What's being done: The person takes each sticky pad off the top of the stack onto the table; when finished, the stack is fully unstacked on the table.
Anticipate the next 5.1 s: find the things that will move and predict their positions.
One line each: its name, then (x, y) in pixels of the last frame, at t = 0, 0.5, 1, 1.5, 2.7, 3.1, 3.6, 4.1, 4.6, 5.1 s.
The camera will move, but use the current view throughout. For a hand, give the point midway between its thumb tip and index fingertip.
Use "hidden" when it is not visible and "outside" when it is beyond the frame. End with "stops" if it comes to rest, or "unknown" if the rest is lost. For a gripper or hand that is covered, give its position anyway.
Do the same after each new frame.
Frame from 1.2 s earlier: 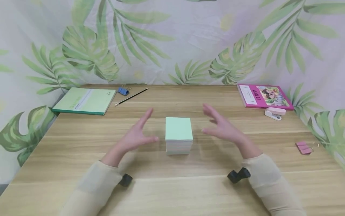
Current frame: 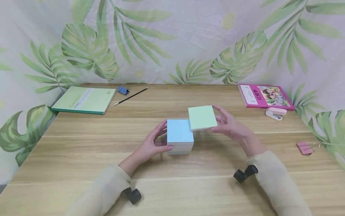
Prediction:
green sticky pad: (203, 118) (182, 94) (170, 100) (163, 103) stops
blue sticky pad: (180, 131) (180, 131) (180, 131) (180, 131) (180, 131) (180, 131) (201, 121) (194, 100) (184, 101) (183, 101)
right hand: (204, 116) (185, 95) (171, 99) (164, 102) (181, 124) (183, 131) (202, 118) (196, 100) (186, 100) (186, 100)

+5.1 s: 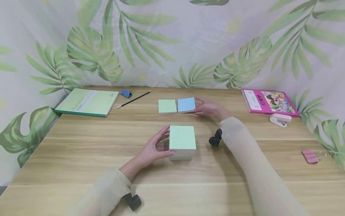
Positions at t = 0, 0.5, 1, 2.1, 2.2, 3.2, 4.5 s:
green sticky pad: (182, 137) (182, 137) (182, 137) (215, 120) (219, 112) (207, 106) (208, 107)
right hand: (189, 104) (190, 114) (185, 135) (217, 120) (220, 113) (210, 104) (182, 137)

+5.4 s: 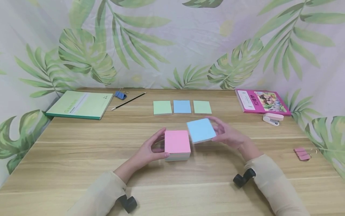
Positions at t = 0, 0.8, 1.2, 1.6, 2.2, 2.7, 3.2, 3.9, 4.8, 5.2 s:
blue sticky pad: (201, 131) (223, 106) stops
pink sticky pad: (177, 142) (177, 142) (177, 142) (177, 142) (177, 142) (177, 142) (179, 142) (188, 118) (157, 123) (157, 125)
right hand: (202, 127) (224, 105) (223, 106) (226, 101) (196, 117) (177, 138) (180, 141) (188, 116) (159, 121) (164, 122)

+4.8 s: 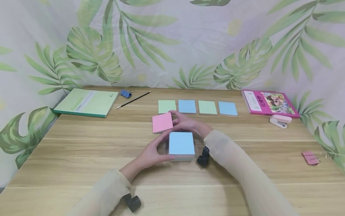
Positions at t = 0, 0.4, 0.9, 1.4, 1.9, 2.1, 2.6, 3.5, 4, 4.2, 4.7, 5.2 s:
blue sticky pad: (182, 143) (182, 143) (182, 143) (182, 143) (182, 143) (184, 143) (198, 133) (186, 123) stops
right hand: (164, 120) (169, 122) (185, 119) (184, 137) (183, 143) (186, 143) (199, 130) (188, 122) (195, 122) (191, 128) (182, 143) (183, 145)

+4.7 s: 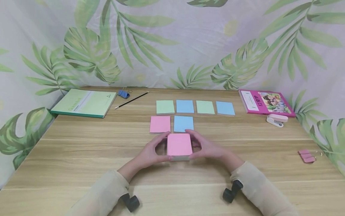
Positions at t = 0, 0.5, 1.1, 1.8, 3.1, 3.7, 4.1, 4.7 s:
pink sticky pad: (180, 145) (181, 144) (197, 142) (210, 122) (205, 125) stops
yellow sticky pad: hidden hidden (179, 146) (179, 146) (179, 146) (179, 146) (181, 146) (203, 142)
right hand: (180, 142) (181, 144) (198, 139) (210, 121) (198, 127) (180, 144) (180, 146) (204, 139)

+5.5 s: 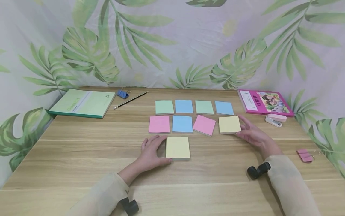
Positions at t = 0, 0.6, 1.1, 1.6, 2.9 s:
yellow sticky pad: (178, 147) (178, 147) (178, 147) (178, 147) (208, 143)
right hand: (231, 123) (237, 118) (193, 134) (180, 144) (207, 140)

